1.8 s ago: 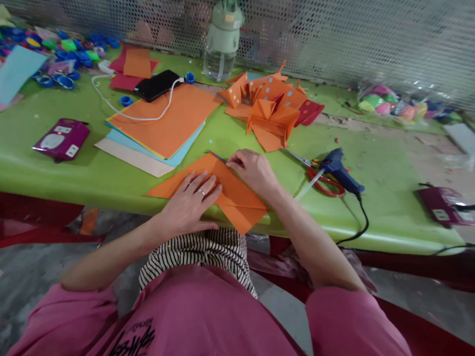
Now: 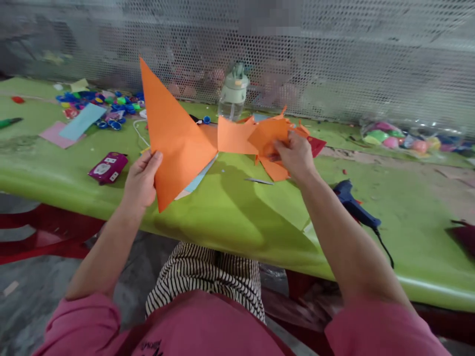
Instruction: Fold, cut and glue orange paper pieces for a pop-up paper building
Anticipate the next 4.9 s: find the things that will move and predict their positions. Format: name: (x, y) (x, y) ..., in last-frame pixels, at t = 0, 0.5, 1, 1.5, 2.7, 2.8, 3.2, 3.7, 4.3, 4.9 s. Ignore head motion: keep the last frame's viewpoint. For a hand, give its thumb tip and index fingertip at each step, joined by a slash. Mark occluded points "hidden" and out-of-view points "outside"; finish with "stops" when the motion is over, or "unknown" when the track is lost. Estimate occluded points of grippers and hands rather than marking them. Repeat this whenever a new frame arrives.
orange paper triangle: (174, 140) (164, 158) (192, 161) (257, 166) (247, 204) (245, 208) (238, 201) (232, 197) (234, 195) (235, 200)
orange paper strip: hidden (239, 142) (214, 138) stops
left hand: (161, 151)/(166, 152) (156, 156)/(154, 159) (184, 162)/(184, 163) (247, 178)/(244, 168) (218, 186)/(208, 185) (224, 201)/(216, 192) (237, 221)/(230, 214) (235, 218)/(229, 218) (233, 215)/(228, 217) (223, 215)/(220, 215)

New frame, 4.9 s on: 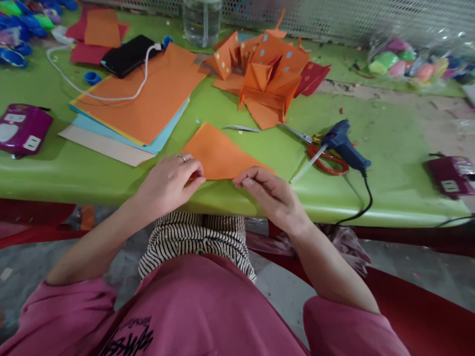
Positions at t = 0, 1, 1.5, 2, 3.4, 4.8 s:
left hand: (203, 177)/(200, 177) (215, 178)/(211, 193) (196, 185)/(200, 199) (128, 213)/(139, 200) (192, 166)/(188, 169) (211, 180)/(223, 170)
right hand: (244, 177)/(235, 184) (224, 193)/(234, 196) (226, 194)/(232, 200) (242, 173)/(235, 164) (230, 170)/(234, 172) (229, 169)/(236, 173)

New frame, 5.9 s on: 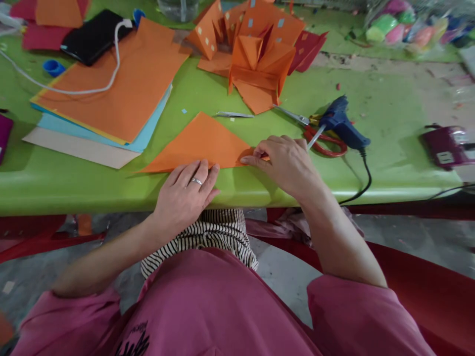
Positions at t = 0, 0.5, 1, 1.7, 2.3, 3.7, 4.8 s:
left hand: (212, 188)/(216, 166) (212, 188)/(217, 166) (212, 189)/(218, 167) (211, 187)/(218, 167) (217, 193)/(217, 162) (153, 163)/(148, 168) (137, 163)/(136, 153)
right hand: (243, 154)/(254, 162) (256, 157)/(258, 162) (255, 160)/(258, 162) (262, 166)/(246, 149) (221, 186)/(221, 157) (222, 186)/(219, 155) (221, 185)/(224, 157)

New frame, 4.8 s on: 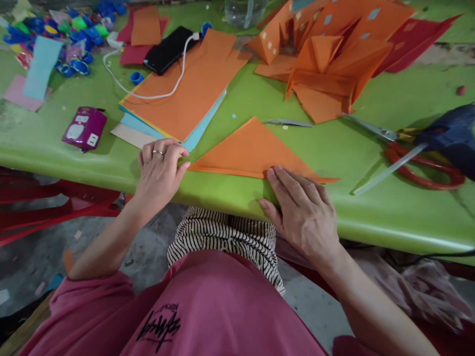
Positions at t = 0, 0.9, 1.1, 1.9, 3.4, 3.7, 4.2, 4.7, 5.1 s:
orange paper triangle: (252, 152) (252, 153) (254, 154) (254, 153) (258, 169) (259, 167) (258, 167) stops
left hand: (183, 162)/(185, 154) (226, 219)/(219, 164) (225, 216)/(214, 162) (254, 220)/(258, 176) (236, 193)/(237, 193) (240, 188)/(236, 190) (238, 183)/(228, 182) (205, 179)/(195, 181) (187, 179)/(200, 166)
right hand: (260, 197)/(269, 170) (260, 199)/(267, 167) (260, 199)/(267, 167) (237, 220)/(252, 178) (271, 197)/(269, 194) (271, 191)/(275, 192) (272, 185)/(285, 192) stops

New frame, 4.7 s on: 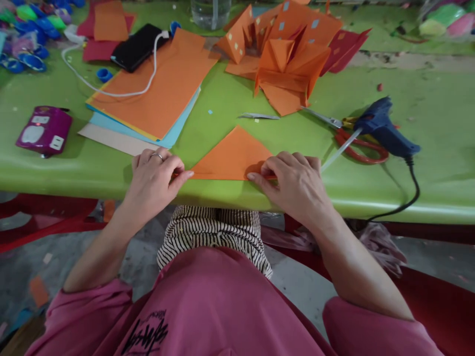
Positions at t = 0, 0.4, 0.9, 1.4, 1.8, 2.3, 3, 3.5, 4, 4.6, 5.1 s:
orange paper triangle: (235, 157) (235, 156) (237, 154) (231, 152) (229, 152) (229, 153) (230, 156) (229, 153) (234, 151) (240, 159) (234, 170)
left hand: (189, 173)/(179, 176) (170, 173)/(183, 160) (246, 210)/(244, 175) (242, 212)/(240, 171) (247, 215)/(248, 175) (245, 213)/(247, 175) (201, 205)/(185, 163) (239, 215)/(232, 170) (222, 202)/(215, 159) (217, 198)/(231, 174) (212, 182)/(231, 174)
right hand: (250, 173)/(264, 177) (249, 173)/(264, 177) (259, 171)/(270, 177) (265, 173)/(274, 177) (272, 173)/(282, 178) (306, 179)/(297, 163) (260, 198)/(284, 165) (259, 196)/(282, 162) (252, 199)/(276, 158) (289, 199)/(287, 191) (273, 180)/(260, 157)

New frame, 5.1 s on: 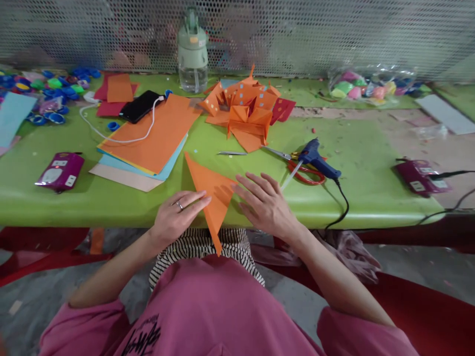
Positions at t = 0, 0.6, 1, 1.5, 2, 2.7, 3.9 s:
orange paper triangle: (213, 196) (209, 197) (205, 182) (207, 181) (207, 180) (211, 183) (214, 190)
left hand: (197, 206)/(210, 199) (193, 208)/(201, 203) (194, 186)/(191, 183) (194, 179)/(200, 165) (195, 178)/(203, 158) (196, 178)/(201, 164) (201, 174)/(199, 165)
right hand: (243, 201)/(231, 185) (226, 215)/(221, 202) (224, 191)/(225, 190) (224, 188)/(221, 185) (224, 187)/(220, 186) (208, 164)/(214, 160) (208, 158)/(211, 156)

